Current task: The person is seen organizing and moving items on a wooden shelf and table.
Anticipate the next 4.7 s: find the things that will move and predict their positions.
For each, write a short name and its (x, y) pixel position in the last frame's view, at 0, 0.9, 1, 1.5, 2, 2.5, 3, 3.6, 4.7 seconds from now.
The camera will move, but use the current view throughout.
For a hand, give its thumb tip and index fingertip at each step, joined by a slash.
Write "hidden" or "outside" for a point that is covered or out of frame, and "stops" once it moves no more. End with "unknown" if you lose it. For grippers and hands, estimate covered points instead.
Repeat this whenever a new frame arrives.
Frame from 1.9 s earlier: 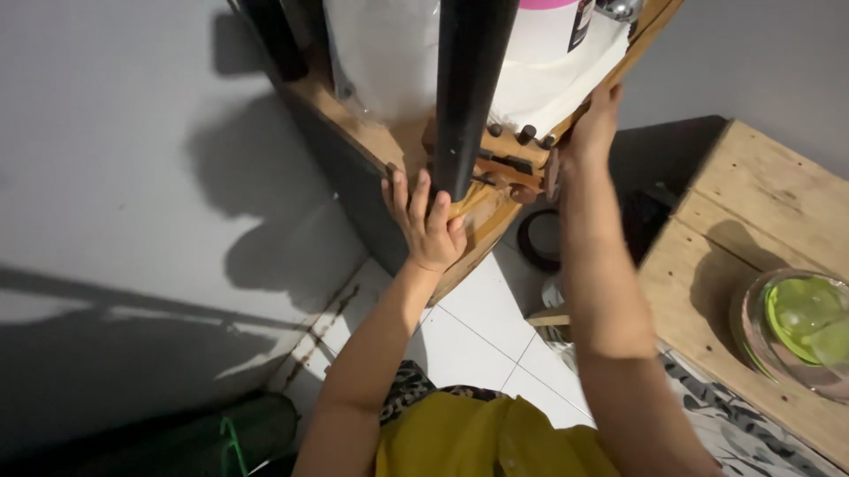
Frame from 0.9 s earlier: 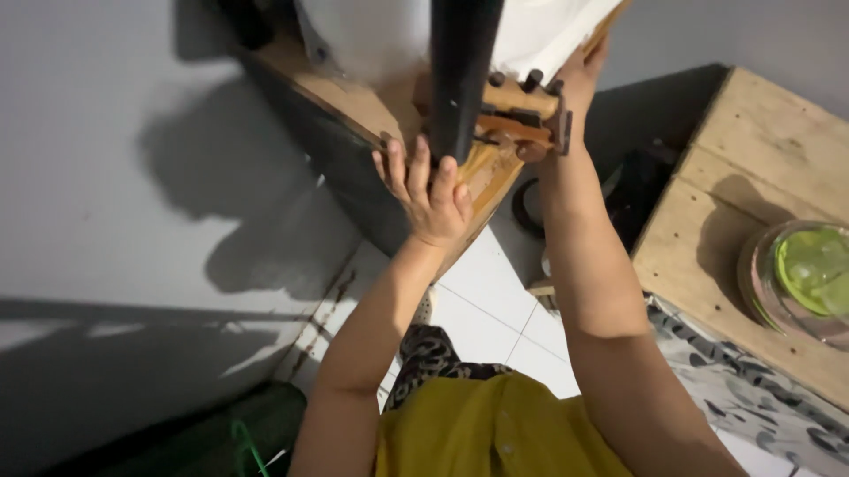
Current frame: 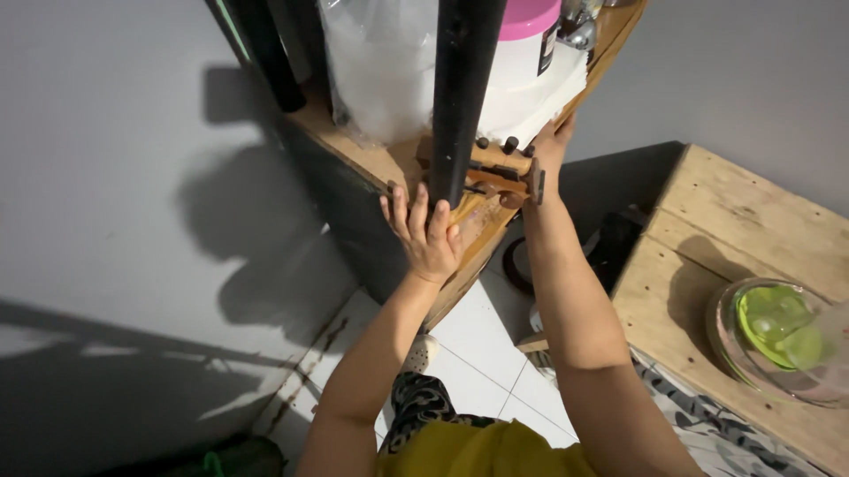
wooden shelf unit with black posts: (431, 166) (423, 164) (427, 162) (432, 157) (441, 156) (441, 153) (428, 148) (414, 147) (409, 167)
left hand: (456, 226)/(443, 201) (456, 219)/(441, 194) (455, 217)/(440, 192) (456, 215)/(443, 189) (457, 215)/(445, 188) (457, 212)/(442, 185) (454, 206)/(442, 181) (457, 204)/(442, 180) (470, 242)/(448, 216)
right hand: (551, 113)/(568, 100) (540, 96)/(557, 82) (542, 98)/(562, 86) (551, 101)/(576, 91) (557, 106)/(577, 99) (555, 96)/(574, 92) (547, 93)/(571, 87) (542, 85)/(561, 78) (618, 284)/(613, 269)

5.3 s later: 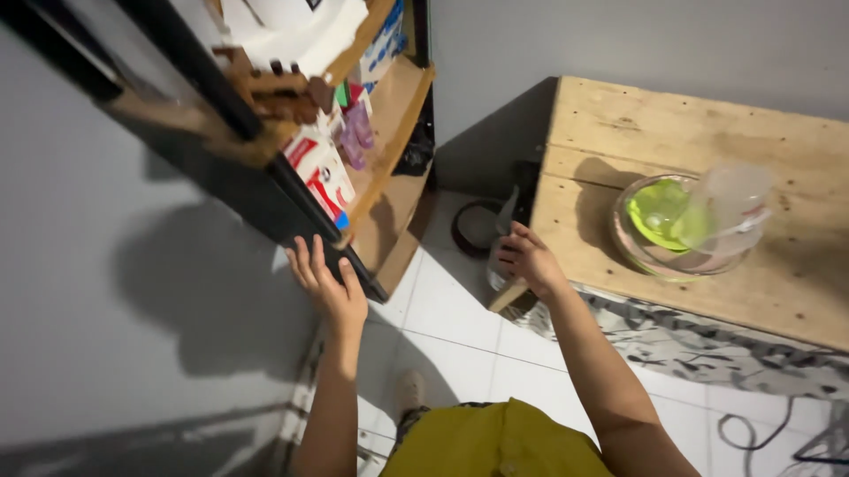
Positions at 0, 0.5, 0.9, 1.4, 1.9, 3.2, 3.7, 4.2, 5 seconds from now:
wooden shelf unit with black posts: (305, 146) (305, 146) (305, 146) (305, 146) (305, 146) (305, 146) (305, 146) (367, 47) (369, 71)
left hand: (344, 260)/(317, 239) (417, 271)/(399, 246) (393, 229)/(384, 208) (383, 172)/(379, 151) (447, 114)/(448, 93) (442, 92)/(445, 74) (441, 59)/(451, 65) (438, 53)/(447, 65) (439, 50)/(447, 62)
right hand: (517, 236)/(513, 224) (587, 242)/(580, 227) (542, 190)/(539, 178) (497, 155)/(496, 144) (531, 114)/(526, 105) (502, 77)/(502, 72) (496, 25)/(499, 18) (517, 17)/(513, 16) (531, 18)/(549, 25)

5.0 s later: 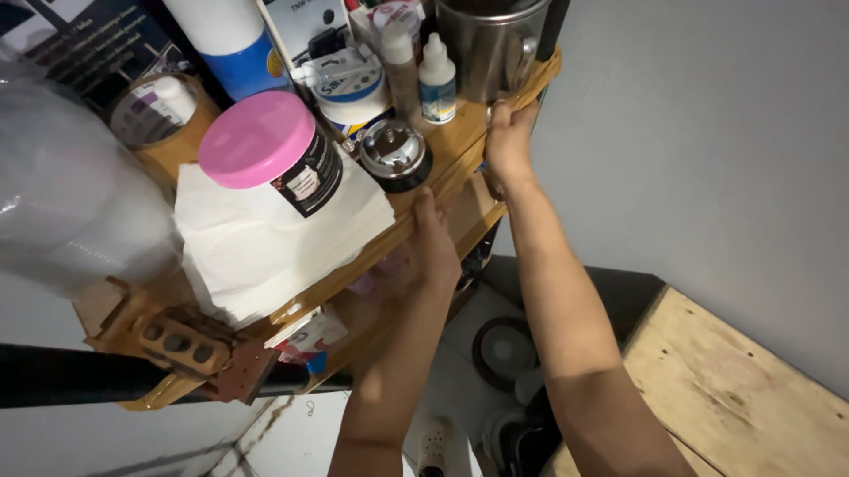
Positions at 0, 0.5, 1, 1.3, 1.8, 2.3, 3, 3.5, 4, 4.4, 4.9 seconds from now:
wooden shelf unit with black posts: (352, 258) (360, 267) (362, 258) (371, 249) (361, 260) (361, 260) (369, 257) (362, 282) (366, 273) (377, 255) (323, 240)
left hand: (422, 194)/(424, 188) (432, 189)/(434, 182) (438, 186)/(444, 176) (446, 197)/(451, 195) (457, 225)/(446, 207) (507, 189)/(505, 179) (571, 105)/(572, 103) (569, 90)/(560, 98) (562, 101)/(567, 95) (575, 98)/(570, 109) (507, 159)/(492, 137)
right hand: (502, 102)/(518, 93) (500, 99)/(512, 90) (500, 104)/(509, 97) (501, 112)/(522, 96) (537, 122)/(546, 106) (555, 134)/(579, 111) (534, 173)/(552, 144) (534, 169)/(550, 137) (528, 176)/(551, 141) (534, 167)/(558, 139) (528, 189)/(545, 156)

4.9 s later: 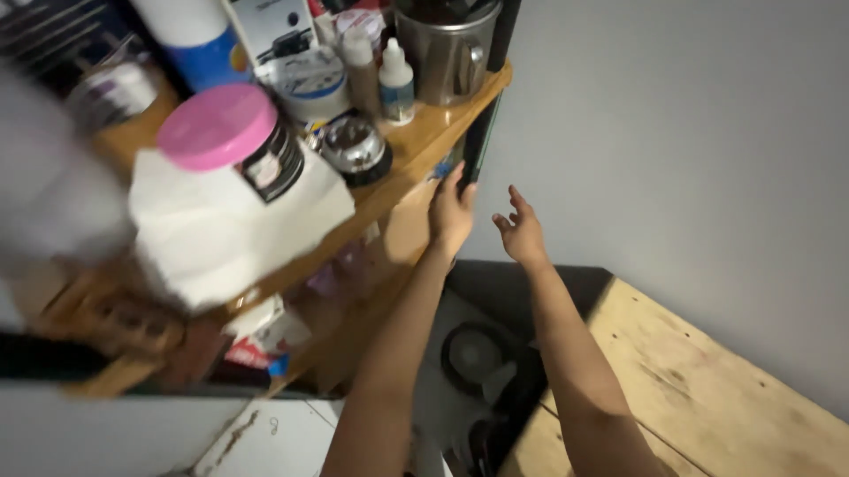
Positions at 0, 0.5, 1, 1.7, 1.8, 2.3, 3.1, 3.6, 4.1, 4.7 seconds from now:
wooden shelf unit with black posts: (318, 245) (318, 245) (318, 245) (318, 245) (318, 245) (318, 245) (289, 299) (269, 299) (268, 298) (240, 299)
left hand: (472, 185)/(460, 163) (390, 301)/(368, 283) (283, 418)/(255, 403) outside/(54, 471) (79, 475)/(50, 463) (101, 419)/(43, 422) (82, 416)/(2, 406) (76, 409)/outside (78, 410)/(2, 402) (67, 414)/outside
right hand: (495, 218)/(515, 187) (455, 271)/(448, 236) (398, 341)/(373, 309) (174, 456)/(136, 433) (162, 450)/(127, 427) (144, 432)/(93, 404) (155, 410)/(177, 386) (137, 413)/(158, 385) (130, 421)/(146, 397) (138, 399)/(150, 371)

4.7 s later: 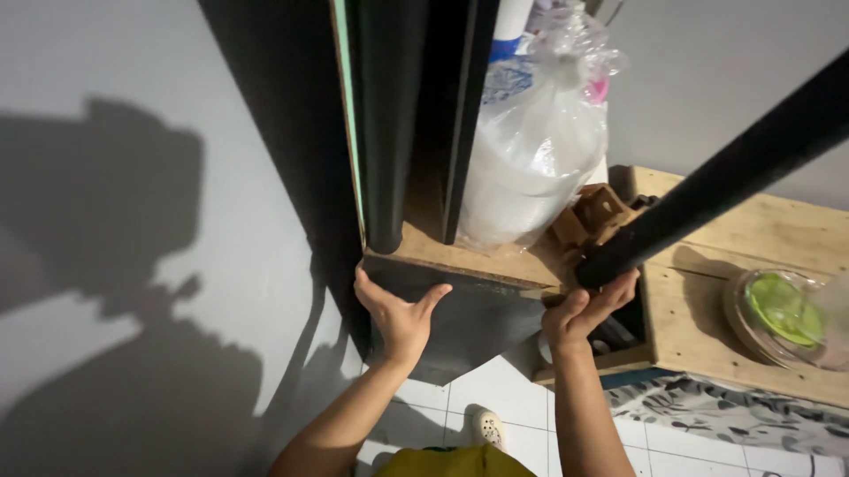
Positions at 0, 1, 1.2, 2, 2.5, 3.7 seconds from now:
wooden shelf unit with black posts: (484, 245) (479, 251) (484, 257) (458, 235) (459, 245) (459, 245)
left hand: (447, 287)/(360, 265) (449, 284)/(362, 266) (454, 288)/(365, 274) (449, 276)/(359, 265) (422, 275)/(370, 258) (415, 270)/(360, 260)
right hand: (583, 294)/(636, 274) (579, 285)/(628, 262) (582, 281)/(630, 257) (584, 257)/(618, 239) (494, 260)/(512, 231) (469, 273)/(486, 232)

